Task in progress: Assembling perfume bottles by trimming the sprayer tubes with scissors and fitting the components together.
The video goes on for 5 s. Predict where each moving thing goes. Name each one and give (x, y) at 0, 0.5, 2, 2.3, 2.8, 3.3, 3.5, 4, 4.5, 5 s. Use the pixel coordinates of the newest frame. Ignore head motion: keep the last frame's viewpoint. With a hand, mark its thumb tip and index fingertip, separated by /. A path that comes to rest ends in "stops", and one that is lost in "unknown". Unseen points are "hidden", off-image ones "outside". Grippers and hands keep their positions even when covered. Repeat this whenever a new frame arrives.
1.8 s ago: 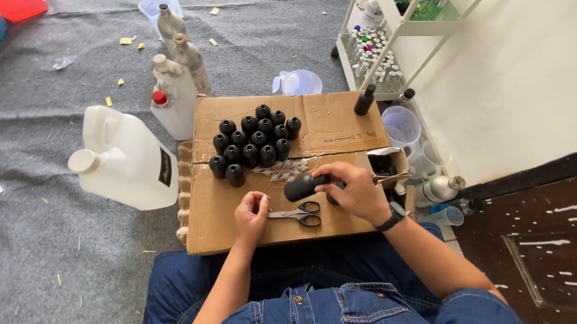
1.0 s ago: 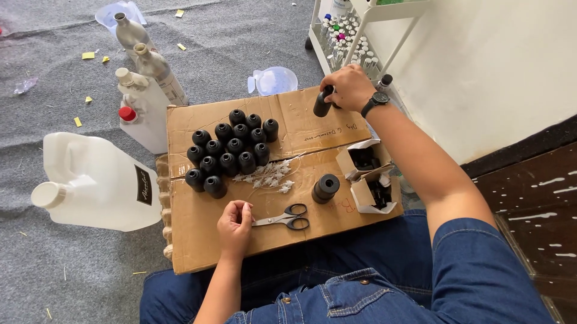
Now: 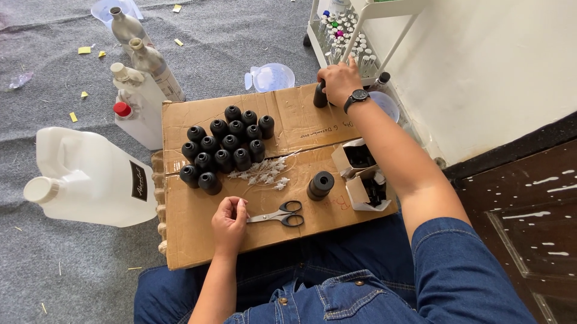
capped black perfume bottle: (321, 95) (333, 111) stops
white sprayer pump with tube: hidden hidden hidden (283, 181) (285, 199) (282, 208) (296, 221) (307, 259) (309, 250) (311, 229)
left hand: (242, 203)/(245, 204) (240, 208)/(245, 209) (256, 233)/(248, 230) (256, 231)/(248, 228) (255, 233)/(247, 226) (255, 221)/(250, 212) (286, 219)/(279, 206) (306, 236)/(302, 229) (311, 236)/(304, 228) (311, 212)/(308, 205)
right hand: (325, 88)/(322, 82) (295, 133)/(295, 122) (266, 189)/(285, 169) (268, 182)/(288, 164) (283, 188)/(290, 165) (306, 192)/(297, 176) (307, 201)/(294, 190) (326, 249)/(311, 230) (313, 240)/(312, 222) (313, 203)/(315, 196)

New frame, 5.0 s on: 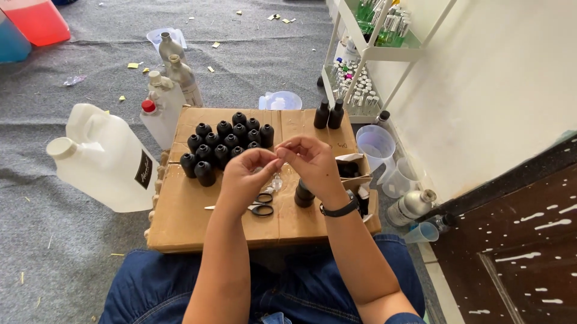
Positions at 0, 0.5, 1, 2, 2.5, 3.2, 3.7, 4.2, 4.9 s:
white sprayer pump with tube: (276, 178) (276, 160) (276, 163) (271, 167) (271, 171) stops
left hand: (279, 166)/(278, 162) (274, 157)/(277, 159) (274, 161)/(275, 162) (269, 165)/(266, 163) (264, 164)/(268, 169) (265, 169)/(265, 167) (267, 169)/(267, 172) (273, 178)/(264, 171) (273, 177)/(268, 176)
right hand: (279, 151)/(282, 147) (280, 150)/(284, 147) (281, 152)/(282, 148) (273, 162)/(274, 158) (275, 163)/(277, 161) stops

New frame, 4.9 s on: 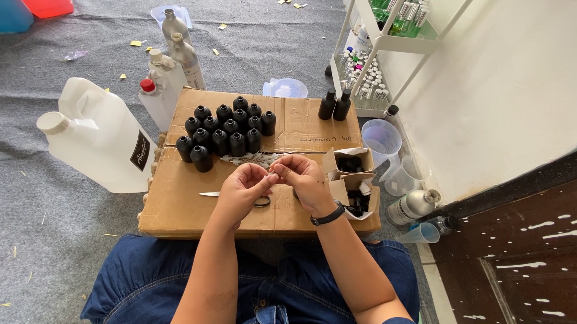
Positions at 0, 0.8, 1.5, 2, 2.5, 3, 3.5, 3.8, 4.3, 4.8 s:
white sprayer pump with tube: (270, 174) (273, 174) (274, 173) (274, 173) (274, 174) (258, 181) (259, 173) (256, 173) (259, 177) (261, 184)
left hand: (272, 177)/(268, 176) (269, 178)/(269, 176) (273, 182)/(273, 183) (270, 180)/(272, 184) (269, 182)/(271, 185) (260, 172)/(263, 176) (263, 166)/(262, 168) (257, 165)/(258, 167) (259, 161)/(260, 165) (249, 158)/(251, 163)
right hand: (276, 163)/(276, 163) (274, 163)/(275, 164) (283, 159)/(282, 159) (283, 159)/(282, 157) (284, 158)/(284, 156) (309, 143)/(294, 155) (258, 178)/(265, 168) (255, 181)/(259, 175) (258, 179)/(258, 177) (258, 182)/(255, 184)

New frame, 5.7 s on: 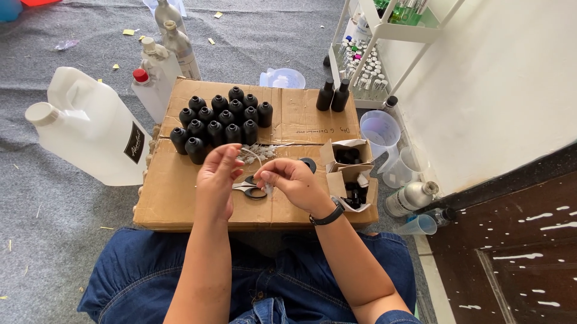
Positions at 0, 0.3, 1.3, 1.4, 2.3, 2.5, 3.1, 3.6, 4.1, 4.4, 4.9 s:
white sprayer pump with tube: (264, 176) (264, 178) (257, 167) (256, 167) (257, 170) (259, 168) (256, 170) (259, 175) (259, 180) stops
left hand: (231, 148)/(236, 146) (260, 164)/(261, 159) (258, 162)/(257, 163) (256, 161)/(255, 162) (257, 162)/(256, 163) (256, 161)/(254, 162) (253, 159)/(252, 162) (241, 157)/(240, 159) (227, 155)/(233, 156) (217, 153)/(225, 153) (196, 152)/(207, 149)
right hand: (262, 173)/(257, 175) (260, 170)/(255, 170) (261, 172)/(264, 164) (261, 170)/(264, 164) (260, 171)/(263, 161) (258, 174)/(262, 161) (256, 174)/(257, 165) (266, 168)/(254, 176) (268, 170)/(257, 185) stops

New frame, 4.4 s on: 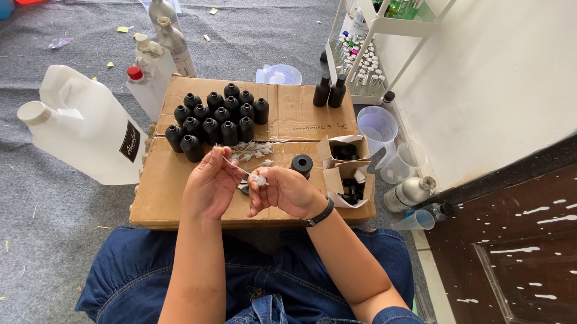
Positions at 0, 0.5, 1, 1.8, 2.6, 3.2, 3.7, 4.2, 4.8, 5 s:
white sprayer pump with tube: (256, 178) (259, 177) (232, 176) (188, 184) (196, 181) (219, 174) (228, 166) (229, 168) (235, 167) (236, 168)
black-handled scissors: (241, 185) (241, 185) (241, 185) (236, 184) (239, 153) (254, 157) (242, 163) (245, 168) (250, 165) (252, 163)
left hand: (212, 150)/(221, 150) (191, 149)/(203, 146) (211, 157)/(217, 151) (174, 154)/(177, 141) (188, 152)/(189, 151) (222, 153)/(220, 153) (233, 155)/(229, 151) (239, 160)/(234, 153) (246, 159)/(242, 151) (248, 158)/(244, 150)
right hand: (264, 168)/(257, 185) (267, 168)/(257, 182) (255, 165)/(242, 171) (255, 186)/(254, 176) (244, 182)/(242, 175) (238, 190)/(240, 168) (236, 197)/(250, 190) (241, 202)/(263, 200) stops

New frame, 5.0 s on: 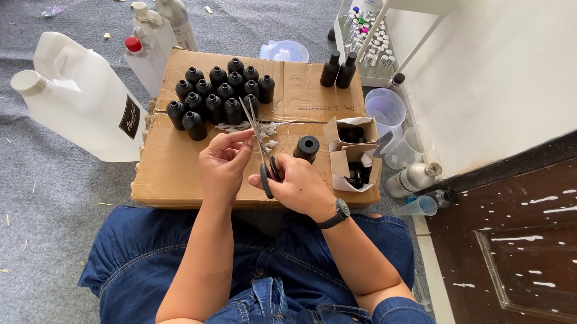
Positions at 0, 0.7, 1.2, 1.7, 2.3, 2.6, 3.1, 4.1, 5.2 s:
white sprayer pump with tube: (242, 148) (247, 142) (252, 140) (253, 137) (206, 141) (198, 141) (196, 142) (255, 162) hidden
black-handled scissors: (259, 142) (264, 142) (267, 139) (267, 139) (252, 145) (244, 165) (237, 169) stops
left hand: (254, 138)/(250, 129) (256, 136)/(254, 125) (261, 135)/(258, 124) (261, 131)/(257, 120) (204, 124)/(201, 118) (193, 123)/(191, 119) (189, 125)/(187, 120) (247, 139)/(242, 136) (201, 138)/(208, 140)
right hand: (249, 181)/(272, 183) (253, 170)/(277, 184) (256, 167)/(277, 183) (263, 166)/(276, 181) (265, 166)/(268, 160) (258, 175)/(260, 166) (251, 174)/(254, 170) (260, 158)/(248, 140) (272, 95)/(267, 72)

